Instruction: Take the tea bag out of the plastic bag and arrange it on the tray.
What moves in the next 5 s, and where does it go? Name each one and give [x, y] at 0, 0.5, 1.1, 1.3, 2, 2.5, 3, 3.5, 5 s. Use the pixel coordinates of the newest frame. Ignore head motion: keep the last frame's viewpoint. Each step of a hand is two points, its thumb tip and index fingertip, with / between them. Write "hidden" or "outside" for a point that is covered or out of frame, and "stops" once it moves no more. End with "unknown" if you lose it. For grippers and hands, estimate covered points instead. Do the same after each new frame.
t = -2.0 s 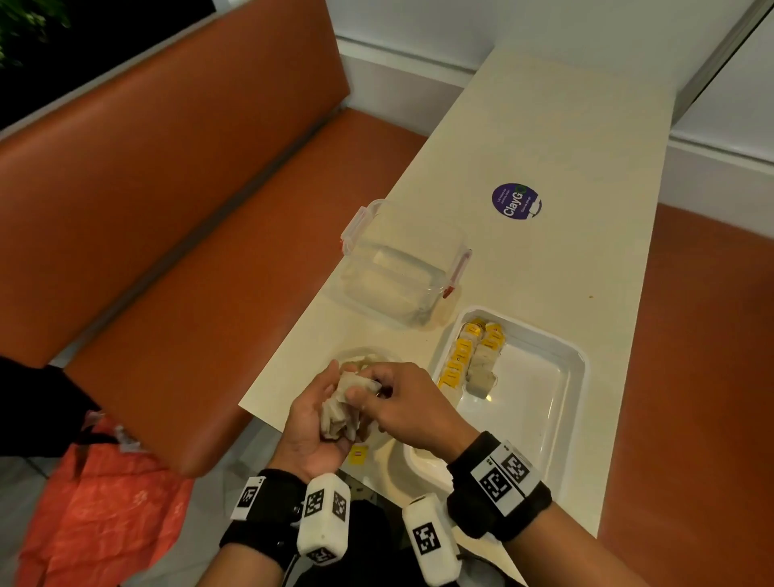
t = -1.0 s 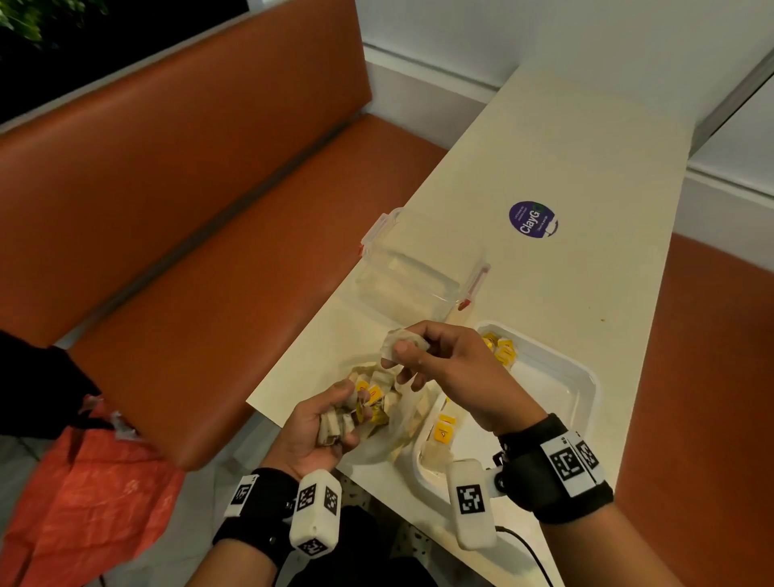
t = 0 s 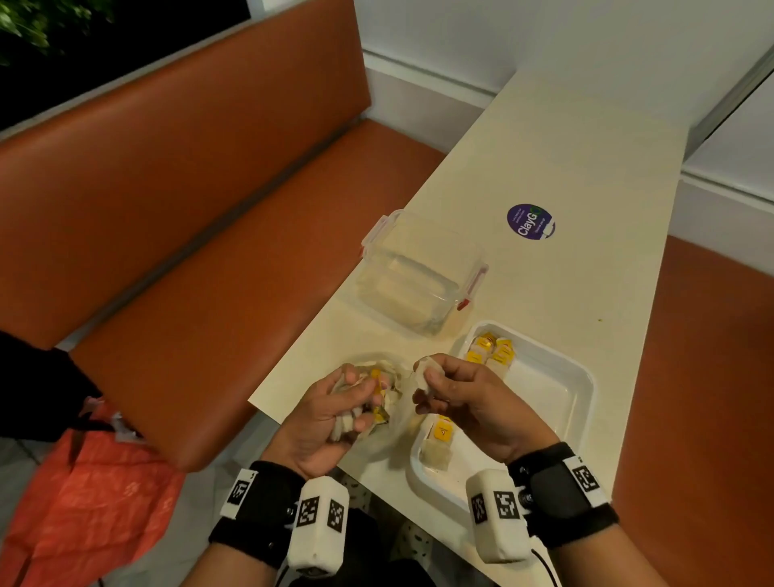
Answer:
handful of tea bags: [347, 420] [386, 393] [412, 394] [415, 395] [427, 423] [396, 417] stops
tea bag with yellow tag: [427, 372] [433, 391] [460, 407] [462, 408] [464, 430] [486, 412] [481, 410] [482, 405] [482, 404]
left hand: [381, 390]/[355, 385] [429, 404]/[400, 397] [462, 416]/[430, 410] [471, 418]/[433, 409] [470, 448]/[443, 438] [436, 426]/[416, 423] [431, 422]/[413, 423] stops
right hand: [424, 373]/[416, 374] [427, 394]/[425, 403] [446, 406]/[457, 398] [450, 414]/[467, 408] [472, 430]/[472, 438] [488, 410]/[486, 412] [488, 407]/[482, 406] [490, 400]/[486, 398] [486, 396]/[484, 396]

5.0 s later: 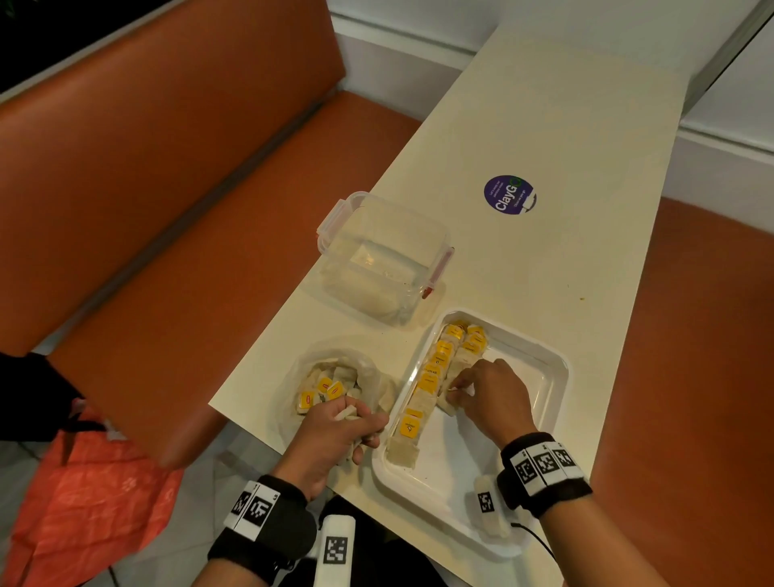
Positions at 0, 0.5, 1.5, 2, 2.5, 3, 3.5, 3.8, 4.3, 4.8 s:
handful of tea bags: [347, 414] [346, 417] [352, 415] [351, 411] [349, 413] [346, 416] [348, 414] [352, 425] [365, 437] [368, 450]
tea bag with yellow tag: hidden hidden hidden hidden hidden hidden hidden [369, 406] [386, 409] [406, 412]
left hand: [386, 418]/[369, 422] [386, 420]/[369, 427] [391, 418]/[377, 424] [391, 415]/[378, 422] [390, 415]/[376, 422] [387, 419]/[372, 426] [386, 417]/[375, 424] [354, 365]/[382, 386] [401, 406]/[418, 385] [388, 390]/[422, 409]
right hand: [454, 389]/[452, 388] [452, 386]/[452, 384] [456, 380]/[452, 375] [453, 404]/[452, 393] [468, 399]/[444, 381] [479, 403]/[452, 384] [484, 396]/[450, 370] [450, 396]/[446, 395] [398, 411]/[400, 374] [422, 418]/[408, 400]

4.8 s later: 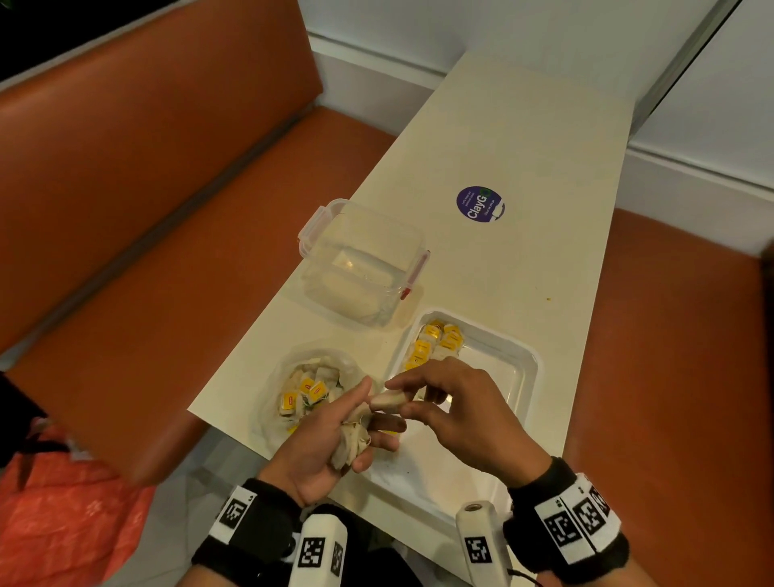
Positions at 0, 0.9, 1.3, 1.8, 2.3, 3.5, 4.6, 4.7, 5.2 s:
handful of tea bags: [352, 441] [355, 459] [364, 463] [366, 449] [346, 450] [308, 419] hidden hidden hidden
tea bag with yellow tag: [388, 401] [402, 423] [402, 431] [407, 405] [428, 412] hidden [428, 394] stops
tea bag with yellow tag: hidden hidden hidden hidden hidden [319, 405] [299, 369] [304, 369] [310, 380]
left hand: [371, 382]/[403, 400] [394, 422]/[410, 410] [399, 412]/[417, 423] [399, 407]/[403, 397] [371, 402]/[374, 404] [291, 357]/[338, 373] [289, 378]/[293, 374] [286, 372]/[290, 374] [307, 388]/[307, 374]
right hand: [404, 406]/[390, 389] [409, 429]/[407, 386] [417, 425]/[414, 428] [412, 424]/[416, 383] [435, 405]/[436, 406] [323, 433]/[326, 404] [309, 370]/[310, 384] [312, 376]/[315, 390] [321, 377]/[321, 376]

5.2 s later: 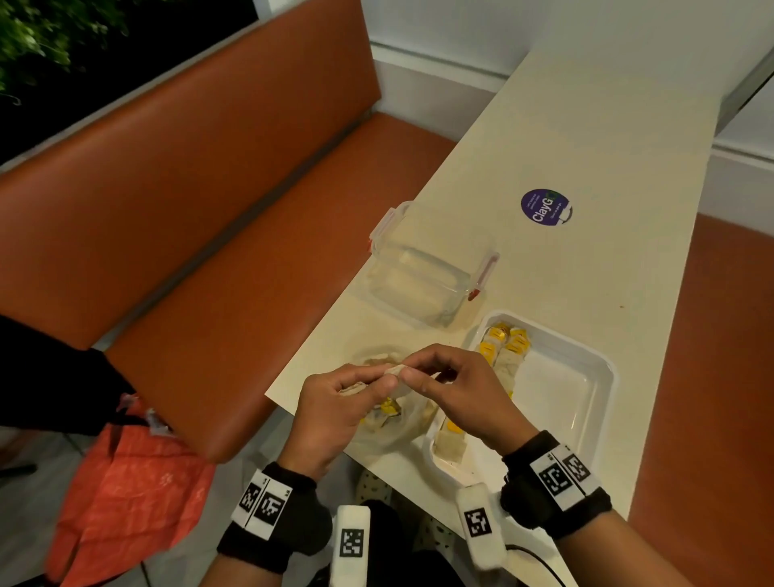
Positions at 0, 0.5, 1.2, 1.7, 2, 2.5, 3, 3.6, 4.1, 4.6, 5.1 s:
handful of tea bags: hidden hidden [372, 419] [374, 417] [374, 417] [378, 408] [394, 410] [396, 427] [381, 419] [377, 417] [374, 415]
tea bag with yellow tag: [394, 372] [400, 378] [492, 429] [486, 414] [488, 411] stops
tea bag with yellow tag: hidden hidden hidden hidden hidden hidden [402, 406] [389, 402] [408, 384] [402, 386] [479, 416]
left hand: [391, 379]/[390, 365] [388, 380]/[390, 371] [387, 376]/[396, 386] [388, 374]/[397, 384] [390, 376]/[398, 384] [369, 352]/[407, 370] [364, 348]/[418, 367] [359, 354]/[409, 375] [394, 378]/[402, 370] [387, 378]/[397, 378] [384, 376]/[397, 384]
right hand: [405, 369]/[404, 368] [407, 377]/[407, 370] [494, 427]/[496, 422] [492, 407]/[498, 404] [492, 406]/[503, 401] [484, 392]/[500, 387] [389, 435]/[389, 388] [403, 404]/[408, 405] [422, 385]/[421, 388] [407, 380]/[411, 377] [489, 411]/[491, 417]

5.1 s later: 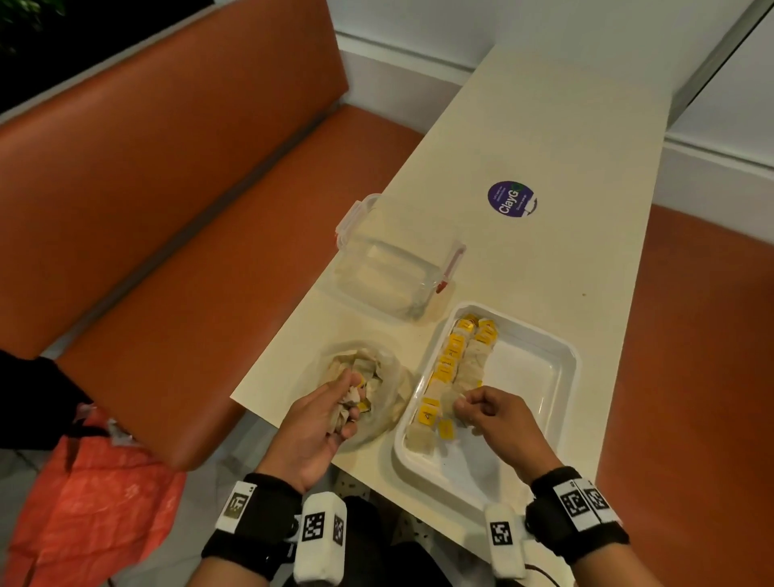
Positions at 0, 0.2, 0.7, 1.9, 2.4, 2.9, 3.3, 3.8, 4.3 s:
handful of tea bags: [341, 413] [340, 412] hidden hidden hidden hidden [389, 411] [383, 416] [380, 419]
tea bag with yellow tag: [449, 408] [457, 408] [461, 404] [468, 407] [467, 405] [471, 417] [456, 413] stops
left hand: [350, 372]/[364, 380] [356, 376]/[363, 376] [435, 426]/[431, 395] [457, 391]/[460, 392] [463, 377]/[460, 390] [427, 376]/[422, 399] [396, 374]/[403, 394] [388, 377]/[398, 397] [377, 371]/[402, 394]
right hand: [458, 402]/[460, 409] [465, 402]/[466, 406] [469, 397]/[470, 401] [470, 392]/[470, 398] [480, 392]/[470, 396] [472, 421]/[477, 416] [458, 417]/[466, 412] [463, 418]/[464, 412] [457, 403]/[472, 392]

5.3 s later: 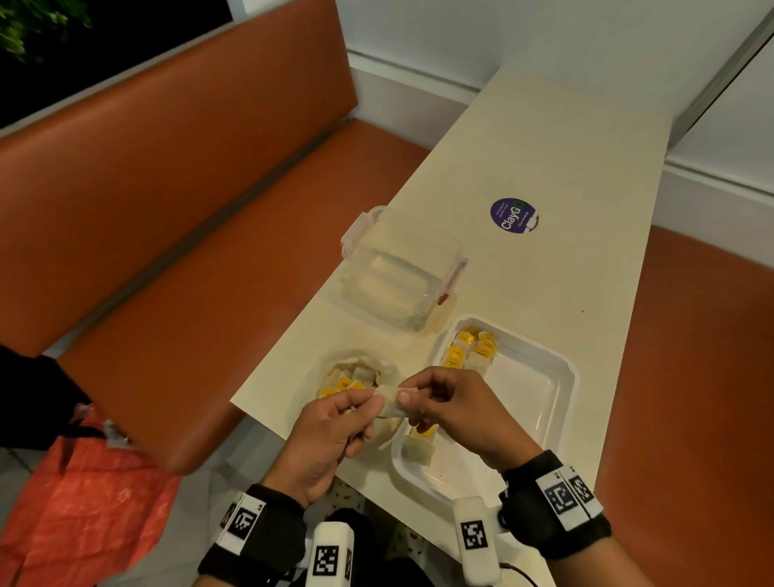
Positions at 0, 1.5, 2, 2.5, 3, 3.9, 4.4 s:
tea bag with yellow tag: [389, 402] [431, 419] [452, 452] [448, 435] hidden hidden hidden
left hand: [378, 402]/[381, 397] [427, 441]/[429, 424] [379, 404]/[389, 418] [370, 400]/[382, 415] [353, 376]/[393, 402] [365, 402]/[383, 401] [378, 424]/[389, 424]
right hand: [400, 396]/[402, 393] [431, 419]/[426, 419] [452, 447]/[452, 449] [450, 430]/[453, 425] [433, 420]/[445, 396] [384, 440]/[391, 432] [394, 423]/[394, 412]

